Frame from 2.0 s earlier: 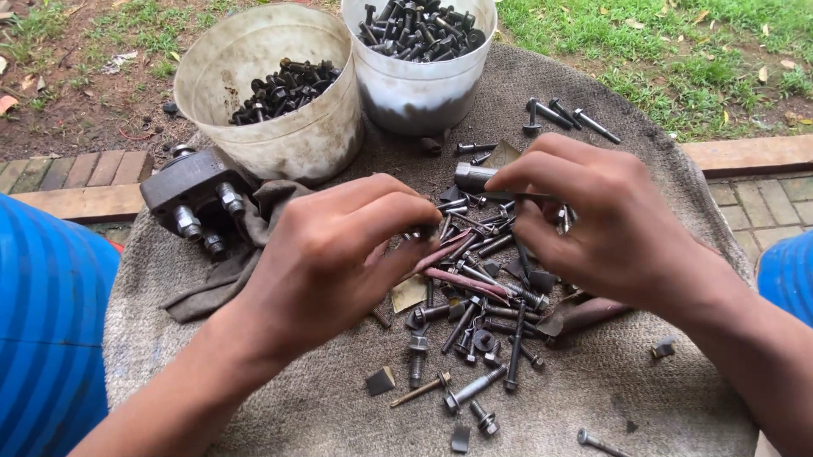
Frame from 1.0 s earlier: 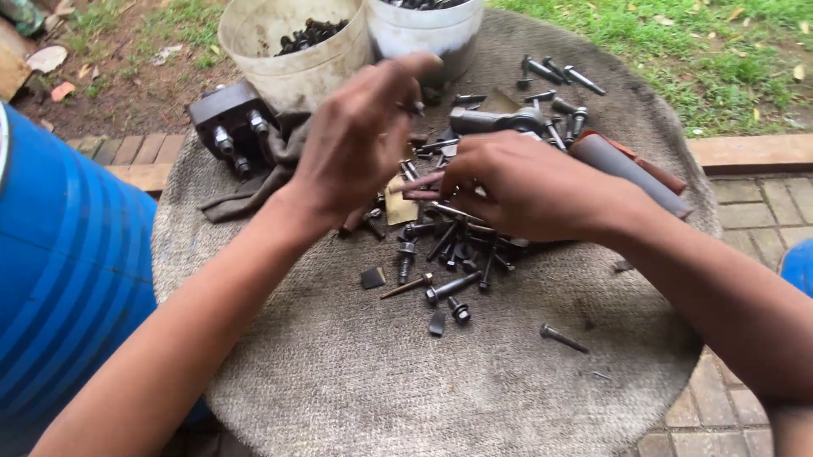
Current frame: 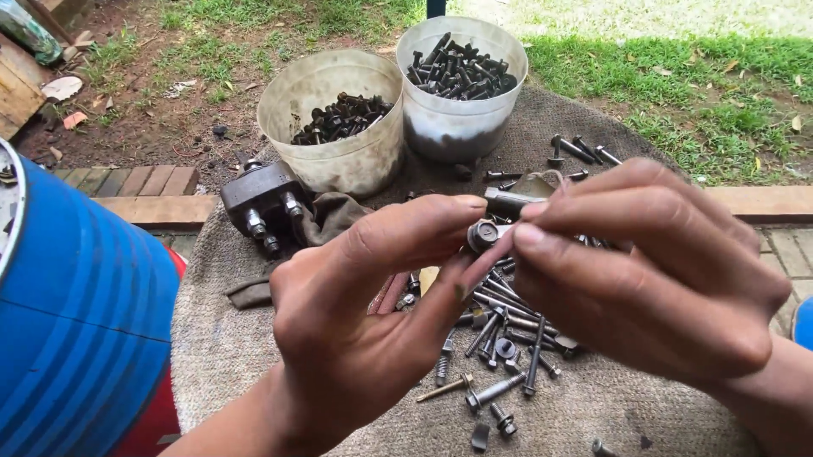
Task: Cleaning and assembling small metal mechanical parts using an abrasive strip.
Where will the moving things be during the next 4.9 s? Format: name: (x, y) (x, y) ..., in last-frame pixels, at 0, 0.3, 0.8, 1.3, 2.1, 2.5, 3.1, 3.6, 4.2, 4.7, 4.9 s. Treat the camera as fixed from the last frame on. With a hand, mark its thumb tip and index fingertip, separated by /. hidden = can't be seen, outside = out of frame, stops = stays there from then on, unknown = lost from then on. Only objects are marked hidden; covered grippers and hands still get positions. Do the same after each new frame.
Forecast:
small flanged metal bolt: (483, 235) (491, 243) hidden hidden hidden hidden hidden hidden (495, 265) stops
rolled reddish abrasive strip: (489, 258) (490, 269) (490, 305) (520, 271) (523, 285) (526, 277) (510, 260) (512, 255) (515, 254) (510, 264) (507, 261)
left hand: (484, 254)/(464, 208) (484, 256)/(474, 234) (500, 258)/(522, 228) (483, 246)/(487, 235) (501, 294)/(501, 282) (508, 286)/(505, 273) (491, 258)/(497, 248) stops
right hand: (494, 252)/(513, 232) (495, 277)/(499, 246) (502, 249)/(527, 237) (537, 273)/(508, 240) (530, 279)/(554, 252) (528, 269)/(556, 243) (515, 253)/(542, 232) (520, 241)/(545, 224) (528, 238)/(552, 220) (519, 252)/(548, 234) (521, 249)/(550, 231)

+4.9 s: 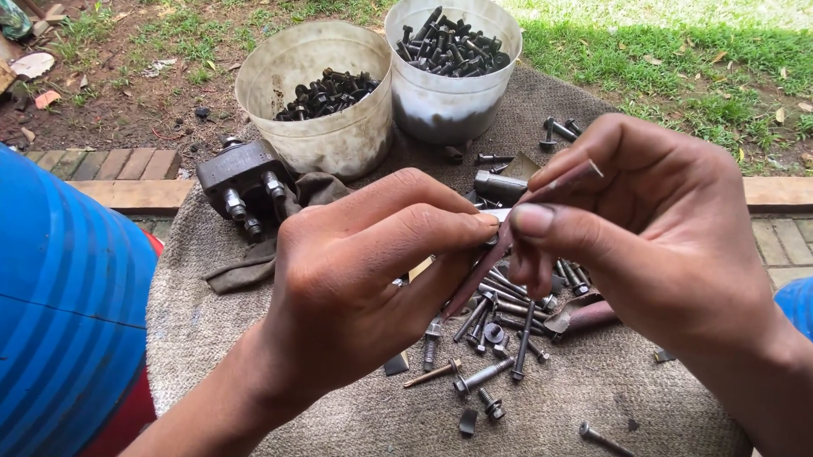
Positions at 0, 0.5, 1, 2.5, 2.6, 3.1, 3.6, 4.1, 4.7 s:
small flanged metal bolt: (489, 240) (494, 242) (493, 240) (487, 251) (484, 251) (486, 256) (487, 257) stops
rolled reddish abrasive strip: (508, 228) (508, 244) (513, 235) (507, 240) (500, 249) (502, 257) (504, 242) (509, 258) (508, 246)
left hand: (492, 235)/(494, 225) (501, 242)/(497, 234) (498, 236)/(487, 239) (495, 249)/(478, 249) (494, 248)/(476, 249) (492, 261)/(478, 256) (491, 252)/(479, 255) (495, 260)/(486, 265) (487, 246)/(486, 258)
right hand: (518, 224)/(548, 205) (513, 238)/(544, 218) (520, 230)/(547, 213) (513, 238)/(536, 218) (504, 250)/(536, 228) (510, 260)/(542, 238) (513, 236)/(539, 218) (514, 254)/(547, 232) (512, 240)/(542, 220)

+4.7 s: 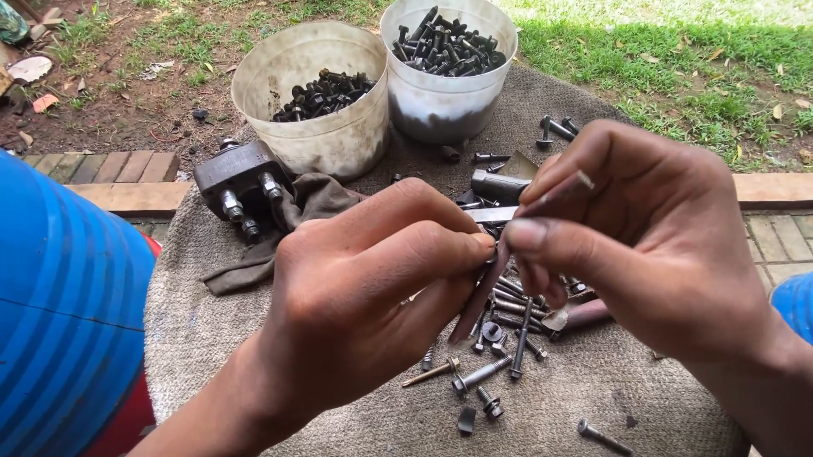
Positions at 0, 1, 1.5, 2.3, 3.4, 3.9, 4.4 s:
rolled reddish abrasive strip: (506, 244) (509, 236) (503, 249) (511, 234) (516, 229) (557, 217) (518, 245)
left hand: (484, 243)/(483, 255) (487, 241)/(480, 261) (489, 246)/(481, 257) (491, 241)/(478, 259) (495, 246)/(482, 252) (499, 249)/(487, 232) (498, 249)/(495, 239)
right hand: (509, 238)/(539, 217) (513, 231)/(546, 212) (511, 249)/(549, 225) (518, 224)/(554, 204) (525, 219)/(573, 200) (571, 214)/(585, 177) (522, 248)/(553, 221)

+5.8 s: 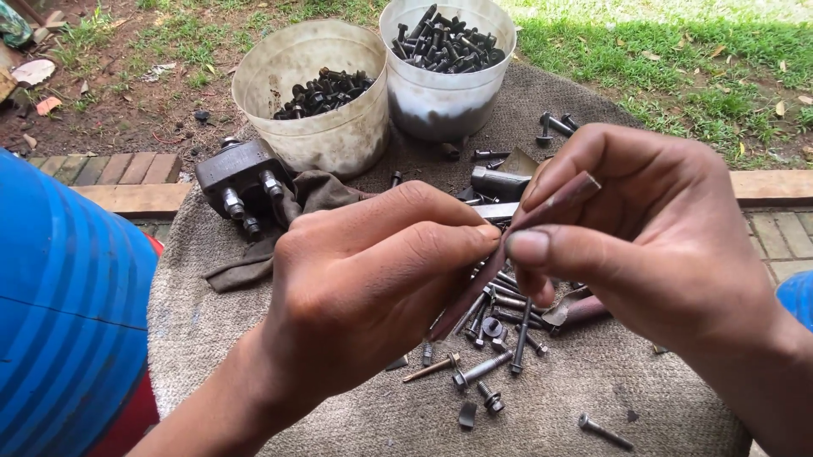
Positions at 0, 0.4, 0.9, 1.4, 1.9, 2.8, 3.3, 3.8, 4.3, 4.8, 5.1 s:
small flanged metal bolt: hidden hidden hidden hidden (501, 246) (492, 234) (487, 228) (480, 212) (492, 241) (467, 215) (476, 208)
rolled reddish abrasive strip: (507, 248) (510, 248) (524, 239) (532, 236) (597, 221) (507, 222) (506, 238) (511, 231) (508, 226) (477, 251) (466, 248)
left hand: (500, 254)/(489, 244) (504, 251)/(489, 242) (499, 250)/(521, 226) (483, 248)/(518, 237) (490, 243)/(500, 205) (495, 251)/(503, 236) (499, 247)/(465, 284) (474, 227)/(452, 253) (474, 233)/(494, 218) (472, 248)/(479, 179) (472, 259)/(492, 184)
right hand: (514, 249)/(537, 219) (517, 249)/(548, 223) (530, 236)/(549, 206) (538, 231)/(563, 203) (611, 218)/(635, 168) (508, 240)/(517, 178) (500, 230)/(501, 203) (510, 225)/(506, 190) (512, 225)/(501, 201) (489, 263)/(490, 237) (492, 268)/(472, 237)

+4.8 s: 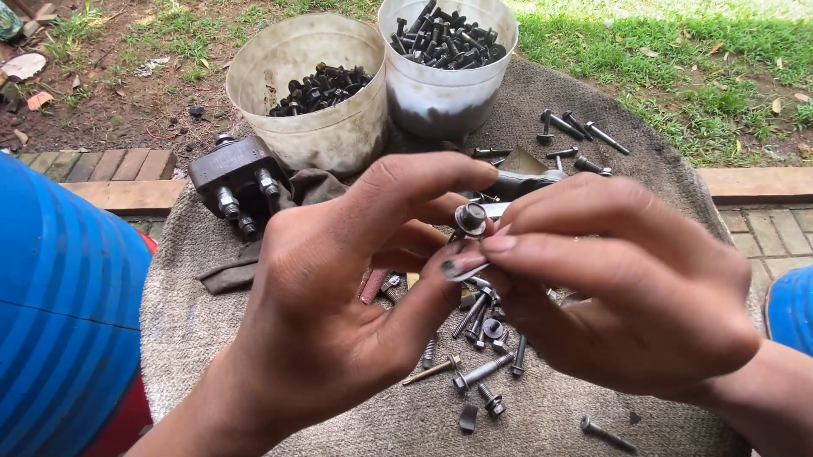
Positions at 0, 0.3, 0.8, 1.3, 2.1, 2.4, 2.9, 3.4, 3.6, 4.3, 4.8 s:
small flanged metal bolt: (470, 220) (479, 212) (487, 214) (479, 210) (471, 203) (470, 208) (445, 194) (468, 215) (451, 209) (477, 230) (485, 246)
rolled reddish abrasive strip: (480, 256) (469, 253) (500, 234) (467, 241) (469, 223) (461, 232) (483, 197) (464, 240) (484, 211) (497, 255) (491, 251)
left hand: (475, 255)/(483, 183) (474, 265)/(496, 187) (480, 275)/(497, 181) (466, 251)/(493, 187) (477, 246)/(486, 178) (461, 247)/(489, 186) (461, 232)/(464, 169) (459, 262)/(501, 173) (452, 215)/(494, 179) (469, 213)/(477, 153) (471, 219)/(489, 176)
right hand: (491, 269)/(494, 242) (495, 274)/(475, 242) (507, 254)/(501, 237) (486, 241)/(481, 235) (492, 223)/(484, 208) (487, 245)/(480, 225) (496, 216)/(497, 198) (490, 232)/(483, 223) (499, 210)/(509, 207) (508, 245)/(513, 205) (503, 249)/(510, 198)

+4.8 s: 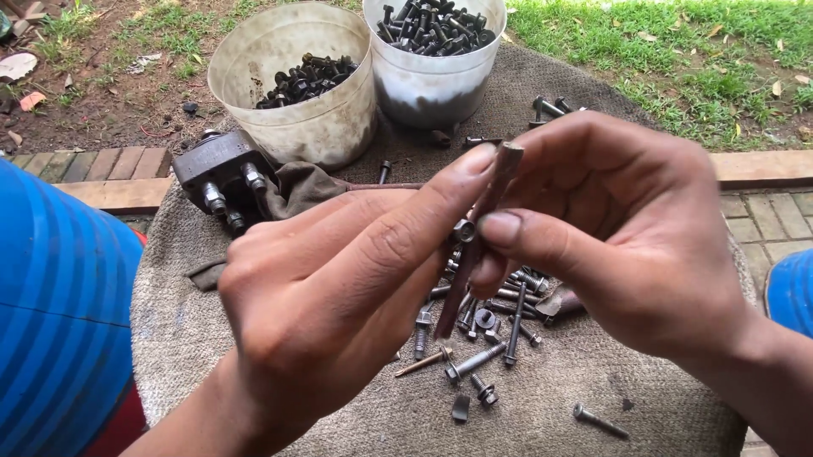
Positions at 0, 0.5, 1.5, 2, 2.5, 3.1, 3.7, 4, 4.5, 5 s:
rolled reddish abrasive strip: (475, 239) (481, 233) (543, 153) (530, 244) (477, 213) (487, 212) (483, 224) (466, 233) (450, 217) (494, 178)
left hand: (450, 206)/(464, 160) (495, 244)/(484, 189) (471, 238)/(484, 208) (480, 231)/(480, 212) (471, 227)/(458, 215) (476, 231)/(470, 221) (474, 233)/(472, 209) (466, 223)/(472, 210) (449, 214)/(451, 180) (468, 170)/(520, 77)
right hand: (487, 236)/(493, 184) (490, 217)/(493, 183) (566, 133)/(573, 123) (528, 232)/(555, 225) (475, 294)/(483, 251) (478, 276)/(486, 240) (471, 294)/(476, 244) (480, 245)/(481, 228) (477, 238)/(480, 217) (503, 190)/(522, 174)

